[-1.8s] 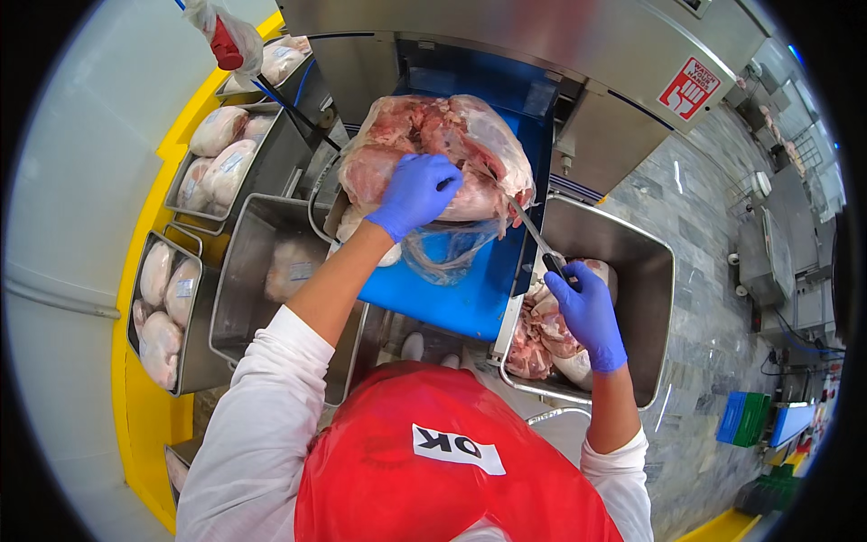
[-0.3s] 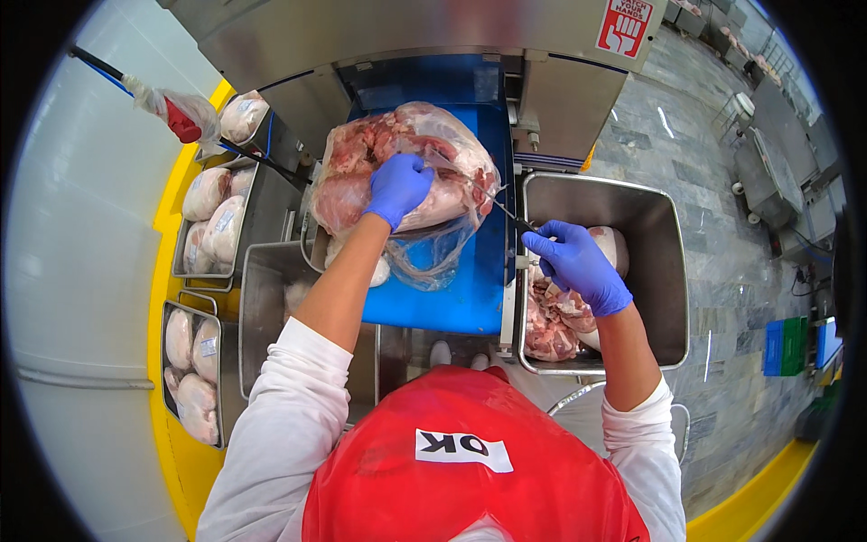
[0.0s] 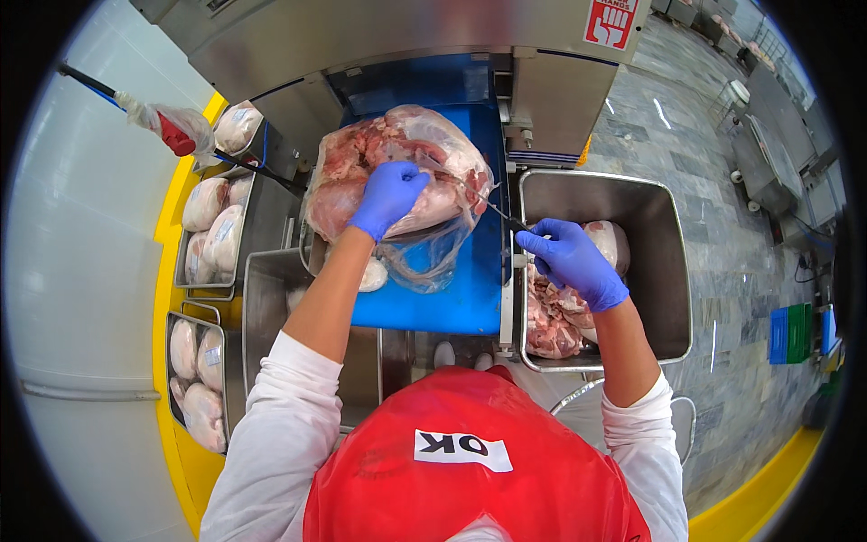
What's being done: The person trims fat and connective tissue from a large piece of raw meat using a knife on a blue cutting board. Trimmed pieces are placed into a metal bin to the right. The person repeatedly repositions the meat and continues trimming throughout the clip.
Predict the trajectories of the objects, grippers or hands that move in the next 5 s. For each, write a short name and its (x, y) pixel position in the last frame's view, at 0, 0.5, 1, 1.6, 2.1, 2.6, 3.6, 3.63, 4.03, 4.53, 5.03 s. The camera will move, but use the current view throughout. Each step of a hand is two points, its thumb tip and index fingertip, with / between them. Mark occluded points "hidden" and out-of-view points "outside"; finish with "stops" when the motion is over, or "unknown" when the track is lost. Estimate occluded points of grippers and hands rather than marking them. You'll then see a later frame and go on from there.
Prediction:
black-handled knife: (513, 221) (508, 221) (511, 219) (540, 242) (519, 212) (507, 208) (502, 253) (505, 251) (523, 221) (522, 211) (509, 219)
clear plastic wrap: (423, 255) (434, 252) (442, 252) (427, 261) stops
left hand: (427, 176)/(416, 184) (432, 248)/(430, 238) (432, 236)/(427, 222) (436, 162)/(427, 141) (430, 145)/(422, 141) (433, 143)/(426, 139) (459, 163)/(453, 139) (461, 161)/(454, 139) (469, 148)/(459, 133) (471, 144)/(460, 128) (473, 141)/(461, 127)
right hand: (519, 233)/(526, 246) (519, 239)/(527, 249) (532, 249)/(539, 254) (574, 287)/(581, 283) (556, 253)/(565, 241) (527, 236)/(535, 219) (521, 310)/(537, 279) (528, 309)/(543, 276) (557, 270)/(553, 234) (556, 249)/(553, 221) (530, 263)/(529, 229)

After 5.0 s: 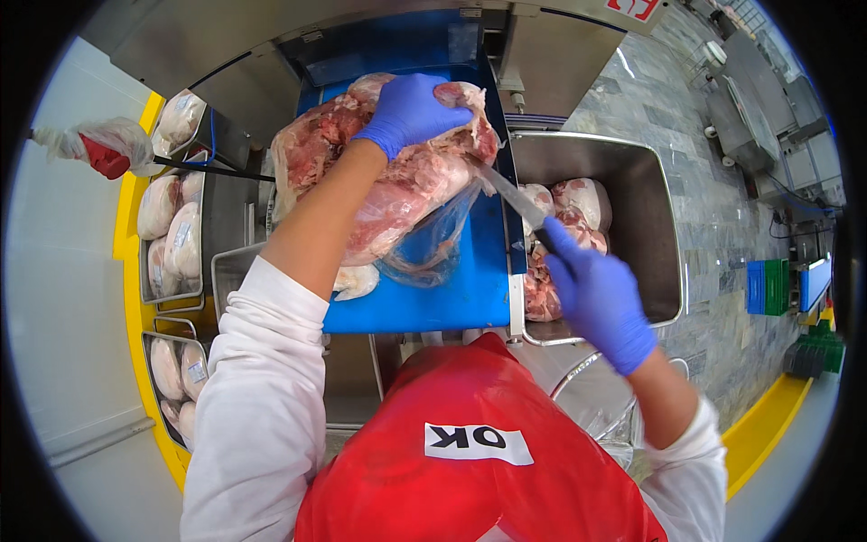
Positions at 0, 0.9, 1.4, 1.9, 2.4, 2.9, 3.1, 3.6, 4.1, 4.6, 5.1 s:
black-handled knife: (526, 210) (543, 280) (446, 267) (452, 272) stops
large piece of raw meat: (385, 159) (391, 163) (386, 165) (385, 177) (387, 171) (383, 173) (380, 174) stops
left hand: (472, 113)/(452, 95) (461, 113)/(447, 100) (458, 111)/(442, 95) (461, 153)/(447, 137) (457, 146)/(447, 131) (455, 130)/(445, 111) (462, 134)/(448, 111) (466, 149)/(448, 123) (461, 145)/(441, 127) (464, 139)/(443, 119) (457, 133)/(431, 123)
right hand: (553, 261)/(549, 221) (566, 335)/(572, 294) (473, 313)/(473, 281) (468, 204)/(492, 144) (481, 140)/(485, 139) (494, 182)/(496, 153) (472, 183)/(463, 166) (497, 188)/(496, 179) (472, 175)/(484, 169) (483, 170)/(491, 170) (493, 171)/(506, 166)

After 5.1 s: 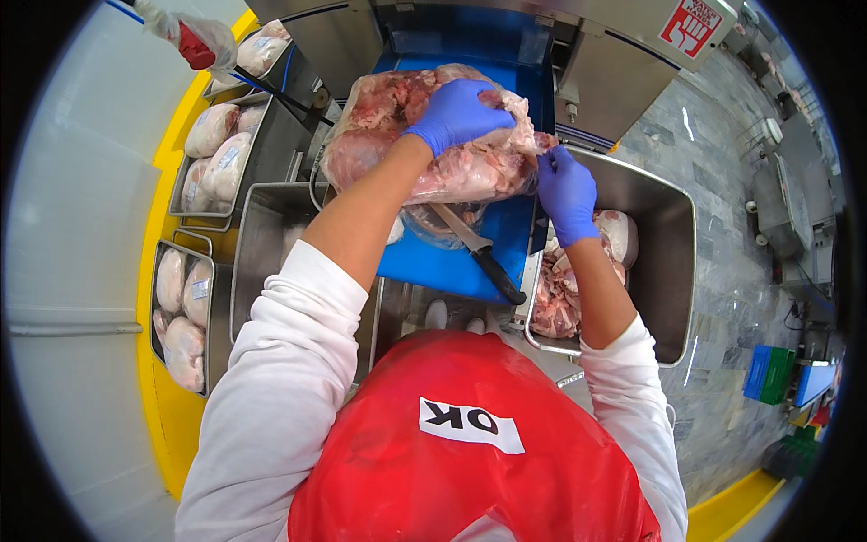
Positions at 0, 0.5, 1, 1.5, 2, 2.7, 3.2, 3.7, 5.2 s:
black-handled knife: (471, 240) (473, 244) (563, 280) (568, 228) (533, 241) (527, 245) (533, 236) (495, 234) (543, 245)
left hand: (510, 118)/(489, 106) (511, 118)/(498, 100) (510, 123)/(495, 102) (511, 125)/(498, 105) (513, 124)/(496, 106) (505, 114)/(486, 103) (515, 113)/(495, 99) (509, 107)/(492, 93) (467, 236)/(466, 230)
right hand: (534, 161)/(546, 162) (493, 283)/(502, 271) (590, 335)/(593, 310) (605, 270)/(601, 248) (545, 290)/(554, 258) (537, 299)/(544, 268) (542, 276)/(552, 245) (487, 281)/(506, 256) (555, 301)/(566, 269)

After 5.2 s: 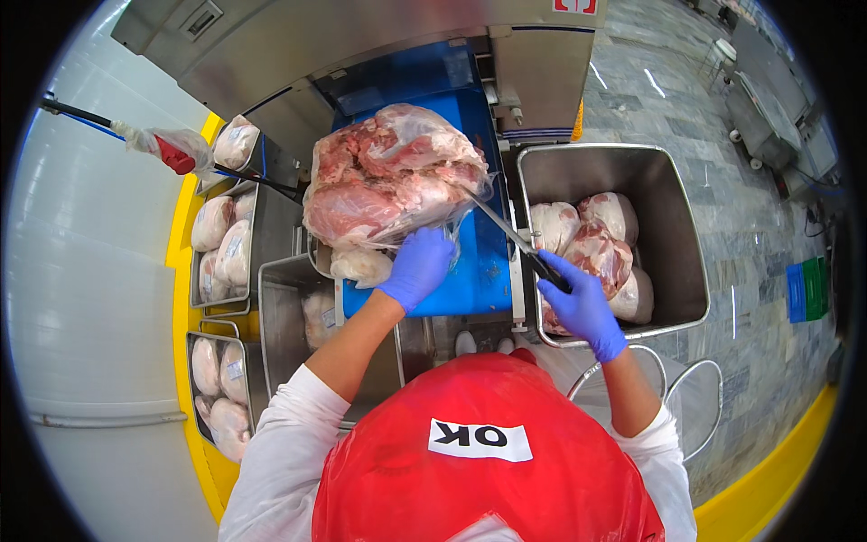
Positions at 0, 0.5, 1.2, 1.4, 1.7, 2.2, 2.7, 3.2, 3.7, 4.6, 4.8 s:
black-handled knife: (516, 240) (528, 219) (482, 195) (475, 199) (501, 199) (489, 239) (497, 236) (497, 197) (472, 248) (544, 265) (573, 280)
left hand: (449, 255)/(447, 251) (341, 187)/(315, 170) (373, 165)/(343, 142) stops
right hand: (543, 287)/(545, 254) (570, 251)/(559, 229) (508, 214)/(499, 192) (510, 225)/(502, 202) (532, 225)/(528, 207) (499, 282)/(506, 253) (517, 275)/(520, 246) (528, 212)/(532, 205) (470, 286)/(485, 257) (542, 310)/(544, 291) (568, 325)/(569, 307)

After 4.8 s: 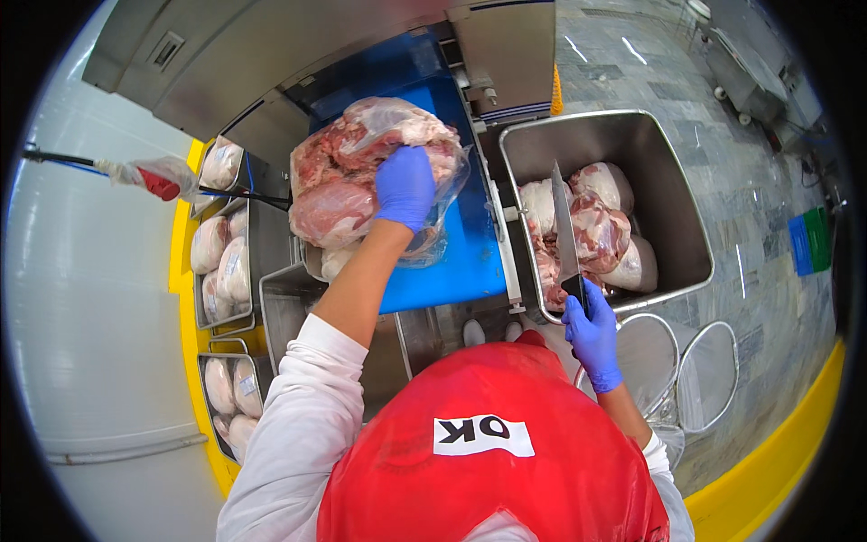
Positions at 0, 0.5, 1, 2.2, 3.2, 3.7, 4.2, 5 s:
black-handled knife: (568, 251) (552, 247) (523, 238) (496, 222) (465, 153) (513, 194) (498, 221) (475, 234)
clear plastic wrap: (427, 236) (425, 236) (432, 227) (431, 233) (412, 227) (418, 235) (410, 231) (410, 231)
left hand: (429, 161)/(419, 161) (420, 179)/(415, 182) (430, 202)/(420, 201) (416, 189)/(413, 191) (440, 242)/(438, 238) (420, 252)/(414, 243) (383, 173)/(356, 124) (407, 157)/(388, 128)
right hand: (568, 297)/(568, 279) (560, 294)/(560, 275) (556, 288)/(556, 260) (539, 268)/(527, 234) (516, 139)/(490, 134) (578, 221)/(558, 187) (534, 260)/(529, 230) (499, 277)/(497, 243)

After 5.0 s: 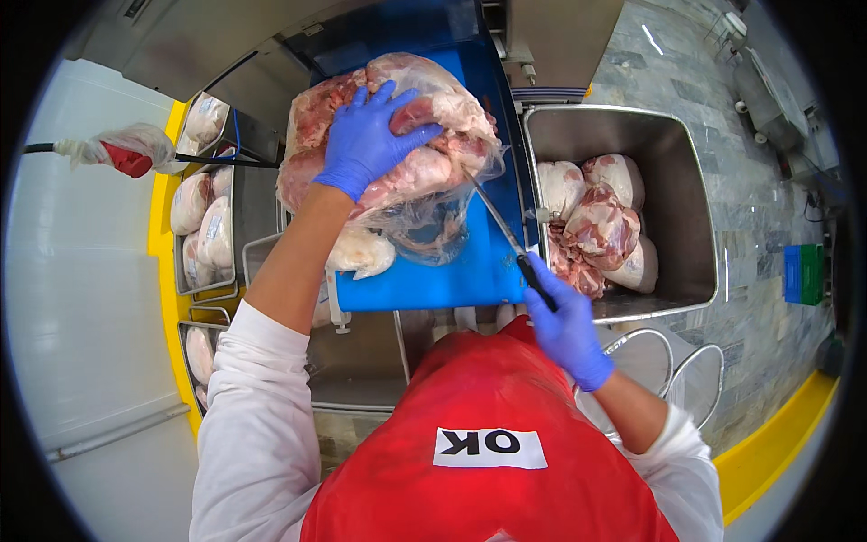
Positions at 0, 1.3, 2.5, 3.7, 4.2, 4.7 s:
black-handled knife: (509, 237) (437, 215) (487, 237) (493, 257) stops
left hand: (435, 131)/(413, 90) (440, 104)/(391, 68) (431, 109)/(396, 73) (427, 115)/(397, 78) (418, 118)/(394, 83) (409, 130)/(396, 85)
right hand: (529, 288)/(531, 248) (402, 261)/(442, 224) (467, 269)/(473, 260) (485, 133)/(498, 120) (479, 150)/(481, 150) (476, 130)/(484, 108)

